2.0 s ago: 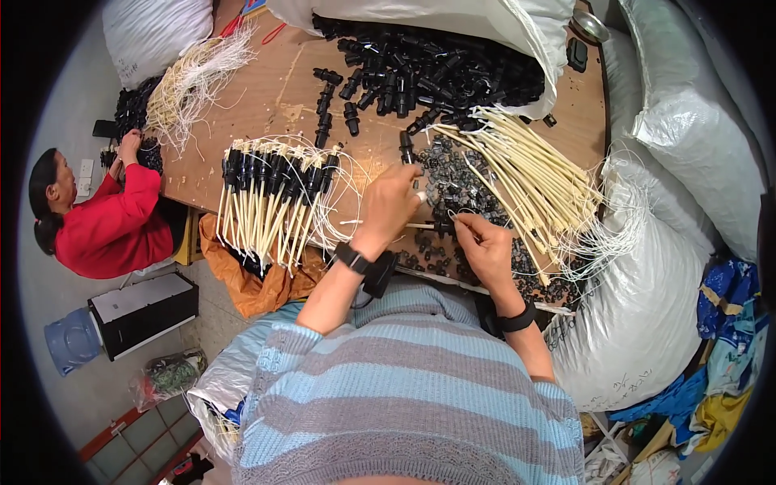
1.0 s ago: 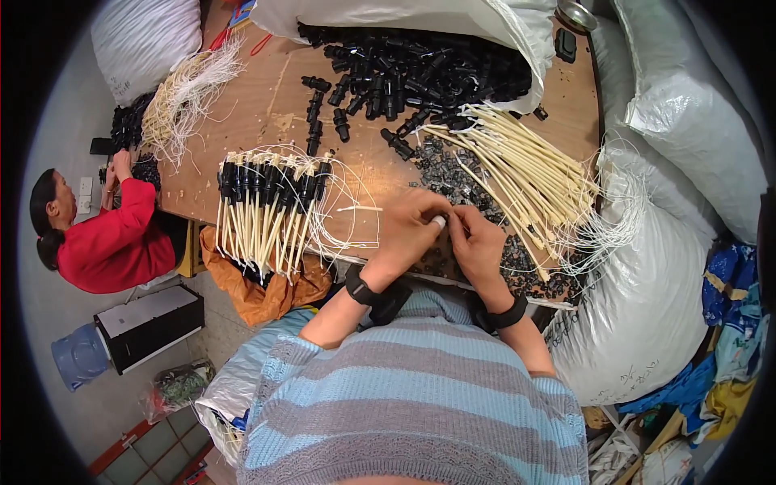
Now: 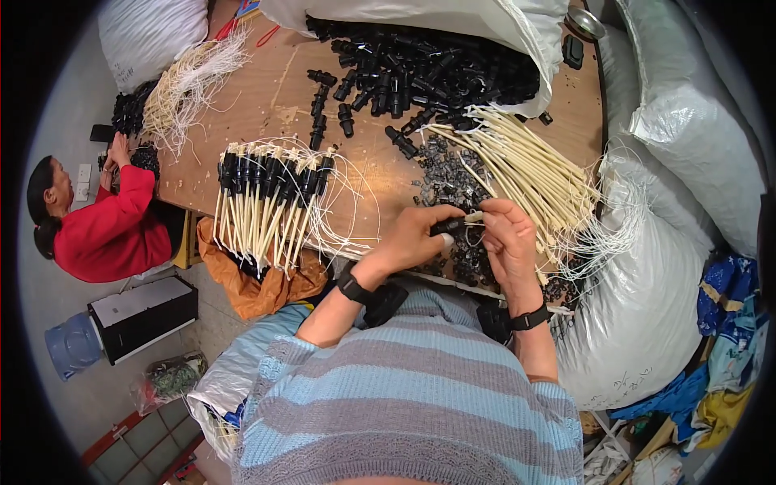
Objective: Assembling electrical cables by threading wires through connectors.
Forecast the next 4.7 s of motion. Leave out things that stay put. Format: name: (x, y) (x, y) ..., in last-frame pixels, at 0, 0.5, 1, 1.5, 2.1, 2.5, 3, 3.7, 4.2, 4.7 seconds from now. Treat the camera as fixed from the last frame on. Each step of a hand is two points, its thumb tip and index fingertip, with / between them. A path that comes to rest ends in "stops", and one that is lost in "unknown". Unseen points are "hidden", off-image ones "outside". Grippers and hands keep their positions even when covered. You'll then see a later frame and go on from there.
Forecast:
black plastic connector: (446, 227) (429, 221) (407, 212) (243, 162) hidden hidden hidden hidden hidden hidden
cream sleeved cable with white wires: (373, 246) (353, 248) (326, 251) (221, 213) hidden hidden hidden hidden hidden hidden
black plastic connector: (401, 141) (401, 141) (401, 141) (401, 141) (403, 156) (395, 182) (380, 193) (406, 204) (421, 218) (416, 225)
cream sleeved cable with white wires: hidden hidden hidden hidden (501, 205) (463, 174) (447, 219) (393, 215) (393, 223) (380, 228)
left hand: (446, 240)/(459, 215) (429, 229)/(438, 218) (392, 221)/(399, 205) (248, 173)/(231, 150) (393, 162)/(409, 144) (394, 192)/(408, 172) (382, 194)/(398, 173) (418, 216)/(419, 203) (405, 227)/(422, 205) (414, 230)/(427, 213)
right hand: (484, 217)/(479, 204) (466, 239)/(443, 216) (407, 219)/(415, 194) (395, 243)/(396, 230) (534, 203)/(536, 204) (503, 206)/(503, 199) (476, 236)/(476, 228) (433, 230)/(433, 221) (443, 222)/(441, 214) (433, 230)/(436, 223)

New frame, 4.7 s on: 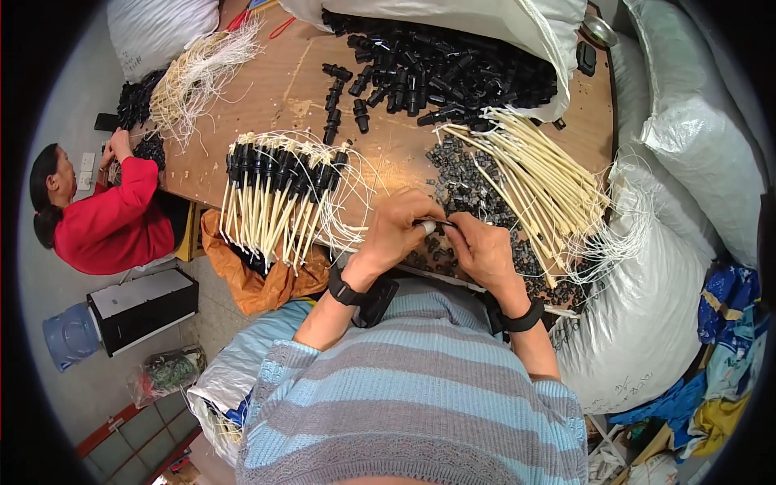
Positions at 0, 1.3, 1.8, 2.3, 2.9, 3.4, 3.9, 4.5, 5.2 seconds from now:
black plastic connector: (430, 224) (449, 213) (455, 213) (459, 218) (279, 158) hidden hidden hidden hidden
cream sleeved cable with white wires: (394, 226) (387, 196) (383, 214) (374, 225) (256, 196) hidden hidden hidden hidden
black plastic connector: (432, 118) (432, 118) (432, 118) (432, 118) (432, 118) (431, 137) (418, 174) (418, 190) (426, 200)
cream sleeved cable with white wires: hidden hidden hidden hidden hidden (510, 205) (509, 212) (461, 204) (482, 218)
left hand: (428, 229)/(441, 212) (444, 217)/(459, 199) (445, 218)/(457, 202) (445, 228)/(455, 213) (296, 161)/(285, 137) (425, 140)/(433, 132) (413, 183)/(428, 162) (421, 203)/(428, 191) (420, 200)/(441, 196)
right hand: (447, 229)/(450, 223) (463, 213)/(463, 208) (478, 216)/(473, 208) (459, 226)/(465, 217) (438, 229)/(443, 207) (531, 220)/(538, 218) (534, 195)/(537, 194) (474, 220)/(472, 205) (494, 229)/(505, 209)

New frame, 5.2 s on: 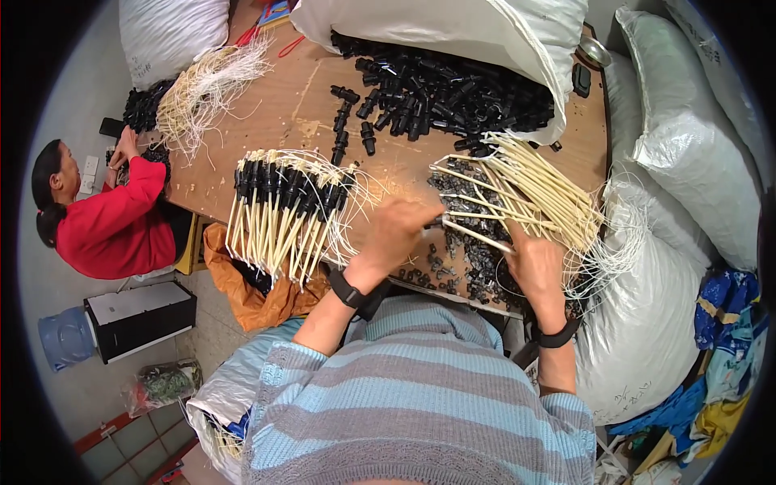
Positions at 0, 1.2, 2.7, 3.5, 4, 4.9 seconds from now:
black plastic connector: (430, 221) (429, 226) (434, 240) (440, 248) (455, 245) (452, 241)
cream sleeved cable with white wires: (483, 238) (415, 235) (374, 238) (377, 243) (417, 246) (412, 241)
left hand: (424, 221)/(444, 217) (434, 242)/(437, 226) (435, 242)/(438, 235) (436, 242)/(441, 240) (414, 206)/(431, 192) (407, 200)/(415, 179)
right hand: (494, 248)/(504, 229) (451, 252)/(454, 245) (453, 245)/(454, 235) (446, 249)/(444, 242) (465, 240)/(462, 237) (462, 236)/(460, 237)

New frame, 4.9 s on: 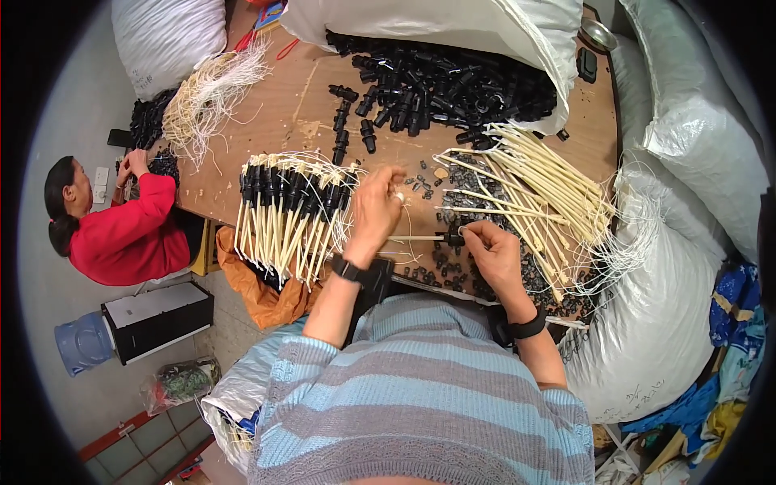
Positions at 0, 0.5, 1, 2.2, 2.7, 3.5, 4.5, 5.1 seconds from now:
black plastic connector: (453, 238) (461, 238) (457, 235) (453, 231) (342, 198) hidden hidden hidden
cream sleeved cable with white wires: (415, 239) (396, 224) (390, 243) (382, 240) (314, 229) hidden hidden hidden
black plastic connector: (369, 136) (369, 136) (369, 136) (369, 136) (369, 136) (392, 168) (422, 206) (428, 214)
cream sleeved cable with white wires: hidden hidden hidden hidden hidden (495, 199) (474, 221) (415, 225)
left hand: (408, 197)/(415, 176) (455, 225)/(458, 215) (450, 230)/(457, 216) (446, 240)/(456, 222) (341, 197)/(341, 188) (396, 177)/(399, 154) (422, 206)/(441, 204) (439, 226)/(440, 215)
right hand: (465, 231)/(463, 233) (469, 223)/(468, 227) (463, 229)/(463, 227) (470, 244)/(468, 231) (459, 204)/(461, 176) (510, 209)/(514, 206) (504, 230)/(504, 204) (449, 242)/(457, 236)

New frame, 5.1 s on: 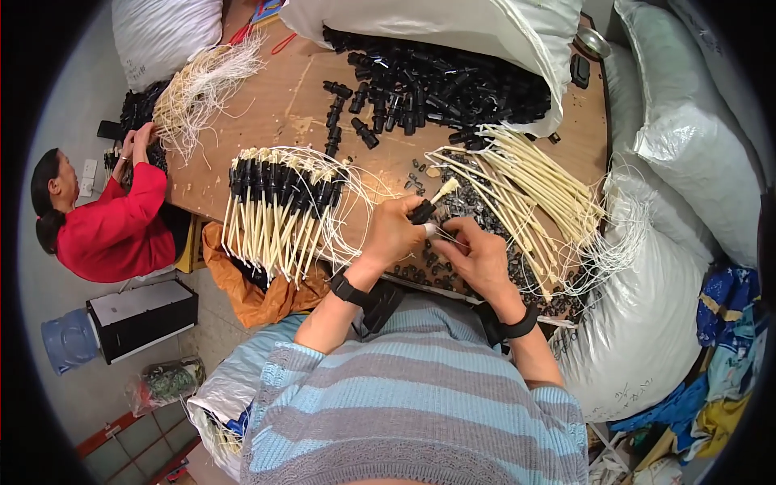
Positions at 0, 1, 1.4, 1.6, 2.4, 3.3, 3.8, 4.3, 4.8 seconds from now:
black plastic connector: (421, 212) (429, 230) (431, 244) (445, 233) (442, 232) (456, 224) (441, 231) (328, 190) hidden
cream sleeved cable with white wires: (407, 223) (369, 223) (368, 244) (409, 234) (379, 224) (368, 250) (371, 241) (297, 218) hidden
left hand: (431, 225)/(432, 213) (430, 235)/(439, 218) (432, 238)/(433, 236) (404, 180)/(410, 168) (443, 223)/(447, 213) (439, 227)/(446, 214) (437, 238)/(447, 219) (331, 193)/(326, 179) (370, 146)/(382, 139)
right hand: (441, 240)/(449, 234) (447, 235)/(448, 228) (444, 242)/(443, 235) (457, 231)/(456, 230) (452, 225)/(453, 224) (468, 237)/(463, 221) (466, 242)/(459, 227) (459, 223)/(466, 216) (513, 196)/(515, 192)

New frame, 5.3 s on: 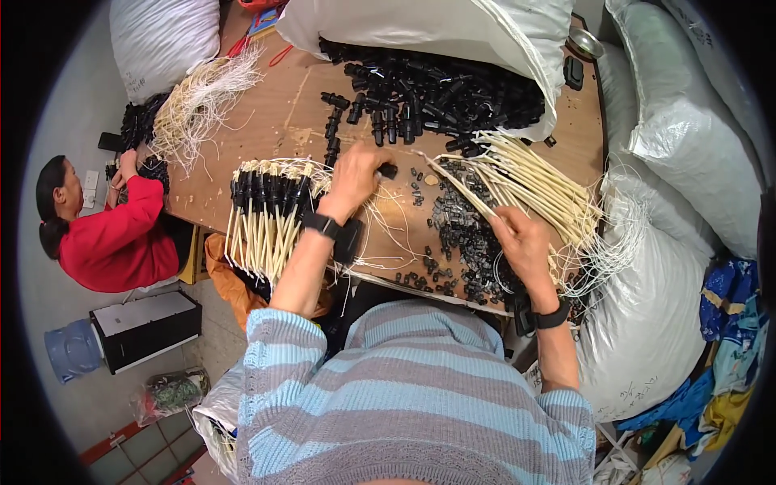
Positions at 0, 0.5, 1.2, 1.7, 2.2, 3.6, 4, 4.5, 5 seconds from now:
black plastic connector: (384, 170) (430, 225) (425, 222) (431, 229) (429, 239) (459, 228) (449, 223) (450, 232) (435, 221)
cream sleeved cable with white wires: (467, 194) (472, 242) (411, 232) (401, 235) (364, 245) (393, 232) (386, 235) (379, 245) (356, 247)
left hand: (374, 170)/(388, 159) (430, 229)/(446, 215) (428, 232)/(430, 219) (417, 239)/(433, 217) (422, 237)/(431, 227) (451, 225)/(467, 209) (446, 228)/(452, 209) (440, 242)/(453, 223) (418, 231)/(428, 208)
right hand: (494, 218)/(497, 214) (486, 247)/(490, 237) (448, 241)/(453, 240) (451, 232)/(451, 226) (440, 245)/(439, 231) (460, 222)/(459, 227) (458, 225)/(456, 228) (470, 239)/(464, 225) (439, 241)/(443, 210)

